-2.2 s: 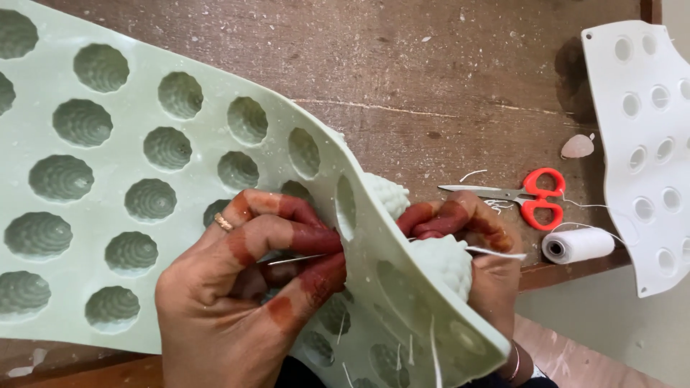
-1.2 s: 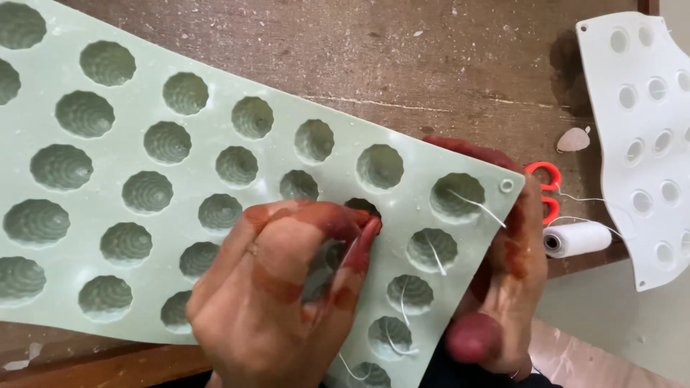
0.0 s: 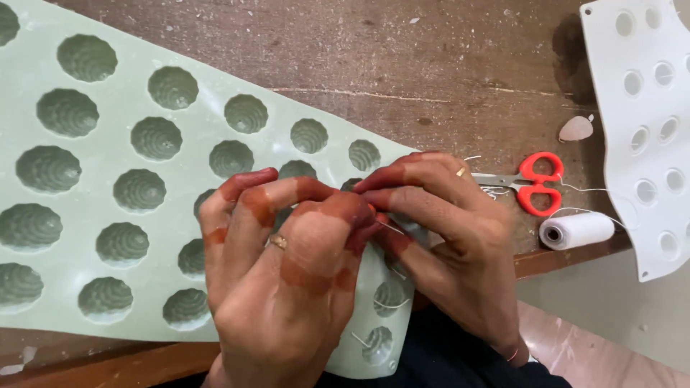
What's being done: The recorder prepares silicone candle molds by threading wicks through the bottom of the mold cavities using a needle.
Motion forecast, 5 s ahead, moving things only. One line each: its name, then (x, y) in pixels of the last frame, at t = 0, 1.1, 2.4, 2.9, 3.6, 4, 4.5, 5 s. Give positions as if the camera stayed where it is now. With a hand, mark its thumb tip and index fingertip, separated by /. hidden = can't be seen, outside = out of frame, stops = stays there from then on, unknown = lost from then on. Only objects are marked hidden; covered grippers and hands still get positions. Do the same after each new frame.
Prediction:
pale green silicone mold: (183, 205) (180, 209) (158, 216) (155, 217) (156, 213) (166, 211) (176, 209) (177, 208)
long metal needle: (386, 225) (497, 170) (490, 193) (487, 193) (474, 191) (463, 186) (468, 177) (493, 171)
left hand: (366, 204)/(348, 205) (351, 216)/(363, 195) (324, 204)/(322, 220) (320, 208)/(322, 216) (324, 212)/(337, 197) (341, 216)/(341, 167) (340, 195)/(328, 166) (357, 262)/(334, 168)
right hand: (370, 230)/(370, 198) (450, 175)/(456, 170) (444, 199)/(450, 191) (444, 197)/(453, 184) (436, 202)/(441, 184) (429, 199)/(429, 184) (438, 186)/(437, 175) (461, 176)/(459, 175)

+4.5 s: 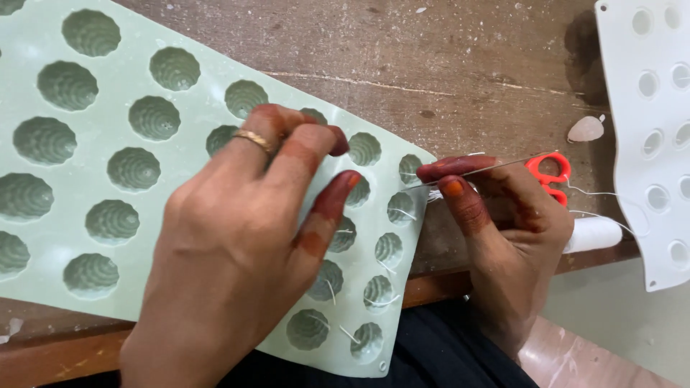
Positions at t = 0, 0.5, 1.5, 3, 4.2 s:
pale green silicone mold: (175, 188) (177, 188) (194, 180) stops
long metal needle: (480, 170) (507, 165) (505, 190) hidden hidden
bunch of cut white wicks: (434, 195) (434, 195) (434, 195) (463, 214) (444, 178)
left hand: (344, 183)/(332, 152) (360, 253)/(339, 154) (419, 267)/(441, 220) (431, 246)/(407, 189) (392, 221)/(377, 205)
right hand: (448, 179)/(448, 168) (473, 169)/(471, 168) (488, 215)/(471, 210) (475, 196)/(488, 195) (452, 213)/(481, 175)

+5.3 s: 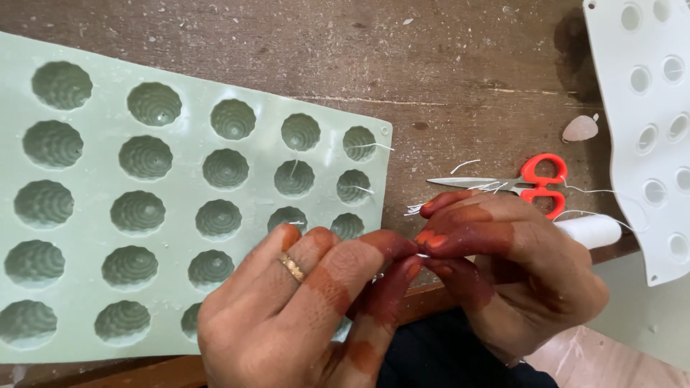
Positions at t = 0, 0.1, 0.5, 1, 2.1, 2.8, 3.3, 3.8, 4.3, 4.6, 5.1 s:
long metal needle: (377, 277) (377, 277) (393, 273) (377, 255) (383, 260) (415, 249) (420, 246) (422, 246) hidden hidden hidden
short white wick: (422, 255) (420, 255) (435, 257) (452, 258) (444, 234) (448, 235) (450, 234) (450, 239) hidden hidden hidden
left hand: (412, 271)/(382, 241) (400, 266)/(384, 244) (402, 262)/(392, 241) (357, 272)/(369, 218) (402, 253)/(399, 240) (400, 252)/(405, 239) (402, 251)/(400, 235) (411, 258)/(399, 241) (446, 284)/(438, 237) (450, 282)/(443, 236) (427, 231)/(399, 223)
right hand: (433, 247)/(448, 234) (422, 252)/(443, 233) (431, 248)/(439, 233) (465, 244)/(469, 238) (455, 236)/(468, 230) (460, 236)/(464, 228) (456, 238)/(459, 228) (451, 246)/(453, 235) (461, 256)/(451, 239) (452, 257)/(442, 247) (443, 262)/(434, 236)

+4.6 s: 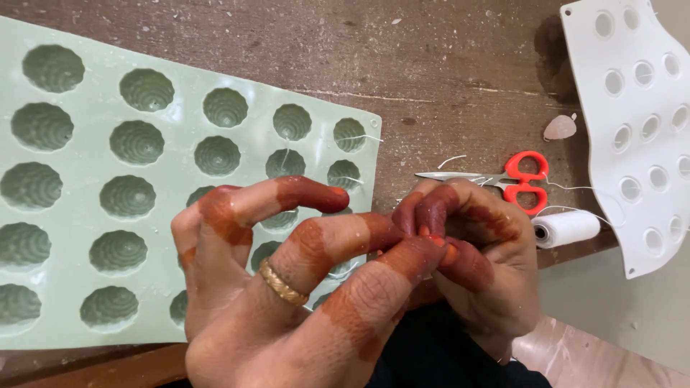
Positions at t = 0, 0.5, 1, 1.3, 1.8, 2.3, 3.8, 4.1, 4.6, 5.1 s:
long metal needle: hidden hidden (429, 239) (413, 270) (414, 242) (414, 211) hidden (383, 244) (401, 231) (464, 158)
short white wick: hidden hidden (422, 235) (423, 225) (429, 242) (455, 272) (434, 240) hidden hidden hidden
left hand: (442, 273)/(434, 227) (418, 224)/(391, 216) (404, 235)/(377, 209) (402, 238)/(377, 203) (435, 259)/(408, 221) (437, 279)/(423, 241) (414, 245)/(403, 220) (400, 247)/(389, 215) (376, 233)/(381, 208) (271, 104)/(277, 62)
right hand: (443, 250)/(433, 241) (434, 256)/(425, 231) (423, 254)/(440, 205) (433, 244)/(442, 226) (430, 252)/(443, 240) (428, 228)/(457, 230) (445, 214)/(466, 215) (400, 256)/(436, 230) (423, 212)/(453, 206) (527, 188)/(545, 192)

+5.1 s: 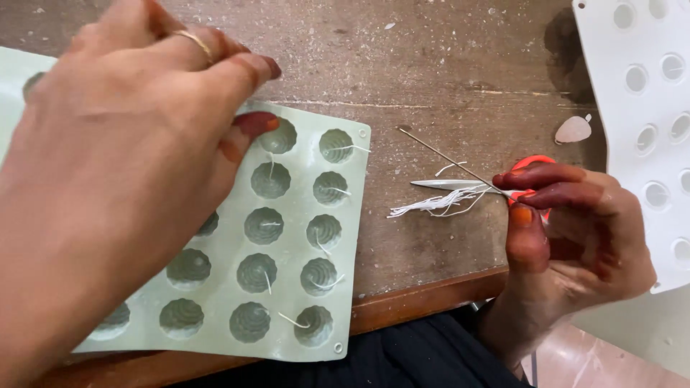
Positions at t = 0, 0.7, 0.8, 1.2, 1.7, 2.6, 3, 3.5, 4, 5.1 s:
pale green silicone mold: (156, 216) (125, 212) (126, 212) (106, 213) (109, 214) (121, 211) stops
long metal needle: (455, 163) (487, 163) (484, 167) (456, 208) (469, 216) (465, 234) (464, 235) (460, 235) (446, 246) (436, 230)
short white wick: hidden hidden hidden hidden hidden (580, 240) (581, 242) (569, 242) (549, 263) (514, 235)
left hand: (250, 117)/(254, 75) (258, 251)/(247, 224) (288, 233)/(255, 222) (266, 259)/(210, 182) (289, 273)/(278, 217) (300, 273)/(293, 221) (300, 274)/(294, 221) (298, 274)/(296, 225) (296, 262)/(288, 228) (307, 259)/(297, 223)
right hand: (521, 194)/(542, 197) (544, 213)/(564, 211) (550, 219)/(567, 217) (534, 179)/(574, 185) (566, 232)/(610, 219) (556, 240)/(605, 229) (564, 235)/(604, 231) (548, 233)/(587, 229) (524, 245)/(554, 249) (498, 215)/(546, 221)

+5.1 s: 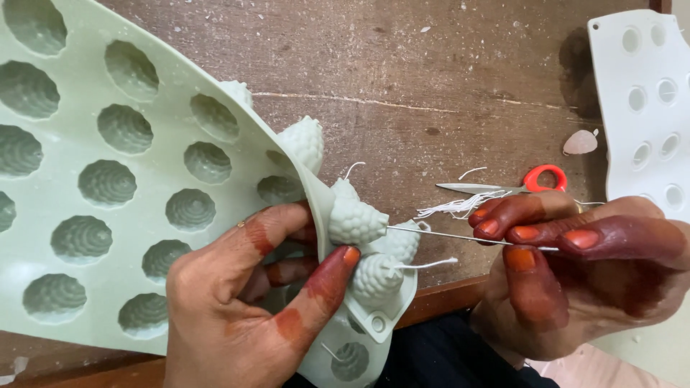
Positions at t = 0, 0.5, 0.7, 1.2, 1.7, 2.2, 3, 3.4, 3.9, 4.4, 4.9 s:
pale green silicone mold: (156, 199) (160, 200) (162, 197) (162, 199) (167, 198) (178, 196) (187, 194) (198, 185) (188, 188) (199, 188) (198, 200)
long metal needle: (469, 238) (464, 236) (463, 238) (448, 228) (430, 242) (415, 252) (350, 278) (352, 233) (345, 273) (298, 313) hidden
short white wick: (549, 249) (561, 236) (555, 229) (530, 218) (519, 223) (496, 223) (465, 239) (455, 236) (438, 257) (429, 211) hidden
left hand: (342, 258)/(332, 221) (326, 259)/(333, 230) (330, 266)/(340, 239) (339, 266)/(340, 231) (351, 276)/(345, 239) (359, 288)/(337, 249) (367, 285)/(340, 249) (363, 264)/(346, 232) (360, 277)/(325, 222) (374, 268)/(344, 243) (382, 259)/(394, 233)
right hand: (533, 228)/(583, 238) (536, 236)/(614, 194) (527, 235)/(602, 198) (506, 237)/(569, 197) (509, 239)/(555, 194) (486, 244)/(525, 207) (453, 244)/(507, 217) (450, 236)/(500, 222) (448, 252)/(495, 263) (489, 273)/(516, 246) (405, 255)/(452, 224)

